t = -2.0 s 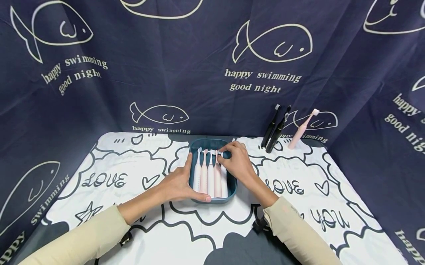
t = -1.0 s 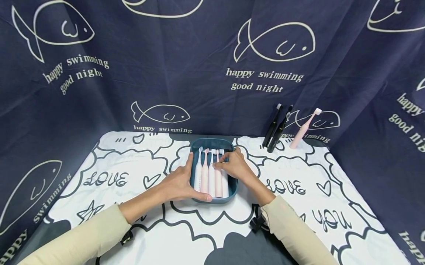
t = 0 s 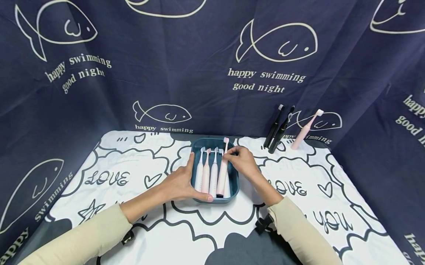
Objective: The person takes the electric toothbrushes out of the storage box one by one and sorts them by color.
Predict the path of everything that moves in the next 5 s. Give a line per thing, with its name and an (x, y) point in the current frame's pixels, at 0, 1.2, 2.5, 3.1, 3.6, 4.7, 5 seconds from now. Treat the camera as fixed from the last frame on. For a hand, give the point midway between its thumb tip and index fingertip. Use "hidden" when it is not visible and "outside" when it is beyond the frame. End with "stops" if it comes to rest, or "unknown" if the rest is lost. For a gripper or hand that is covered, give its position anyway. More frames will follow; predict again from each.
pink electric toothbrush: (222, 171) (230, 151) (241, 142) (253, 141) (264, 141) (295, 138) (303, 137)
right hand: (230, 156) (240, 140) (251, 131) (263, 129) (274, 131) (307, 129) (315, 129)

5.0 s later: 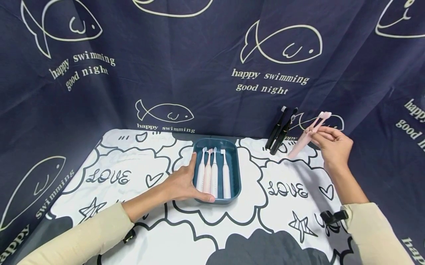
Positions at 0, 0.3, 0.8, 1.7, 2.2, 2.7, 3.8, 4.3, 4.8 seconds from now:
pink electric toothbrush: (306, 138) (312, 138) (318, 138) (317, 136) stops
right hand: (318, 131) (324, 130) (330, 130) (329, 129) (328, 128) (328, 129) (332, 132) (330, 137) (321, 142)

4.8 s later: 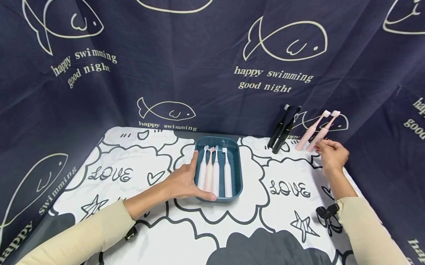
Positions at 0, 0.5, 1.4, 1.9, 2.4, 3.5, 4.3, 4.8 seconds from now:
right hand: (325, 141) (311, 142) (282, 145) (268, 147) (254, 147) (236, 145) (217, 153) (216, 157)

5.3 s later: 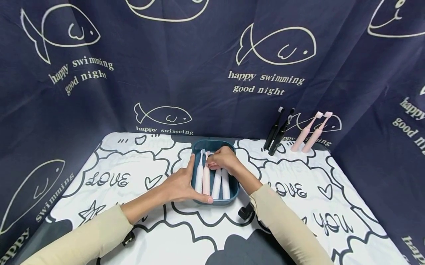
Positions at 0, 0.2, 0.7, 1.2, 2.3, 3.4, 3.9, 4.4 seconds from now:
pink electric toothbrush: (206, 176) (206, 176) (206, 176) (207, 176) (207, 172) (213, 165) (219, 159) (231, 154)
right hand: (211, 162) (210, 163) (209, 165) (208, 162) (209, 156) (221, 146) (229, 142) (243, 136)

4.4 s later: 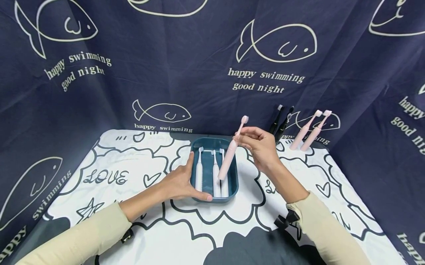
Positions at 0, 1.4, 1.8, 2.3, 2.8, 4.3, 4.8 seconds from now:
pink electric toothbrush: (230, 152) (263, 144) (273, 143) (287, 142) (296, 141) (311, 139) (311, 139)
right hand: (243, 135) (276, 129) (287, 129) (302, 128) (311, 129) (323, 127) (323, 127)

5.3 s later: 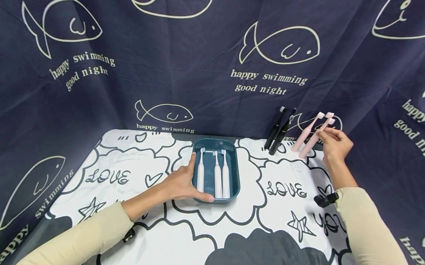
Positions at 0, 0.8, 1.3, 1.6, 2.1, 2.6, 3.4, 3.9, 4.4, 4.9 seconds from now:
right hand: (325, 129) (327, 132) (331, 136) (329, 138) (320, 141) (308, 142) (285, 145) (270, 149) (253, 155) (239, 158)

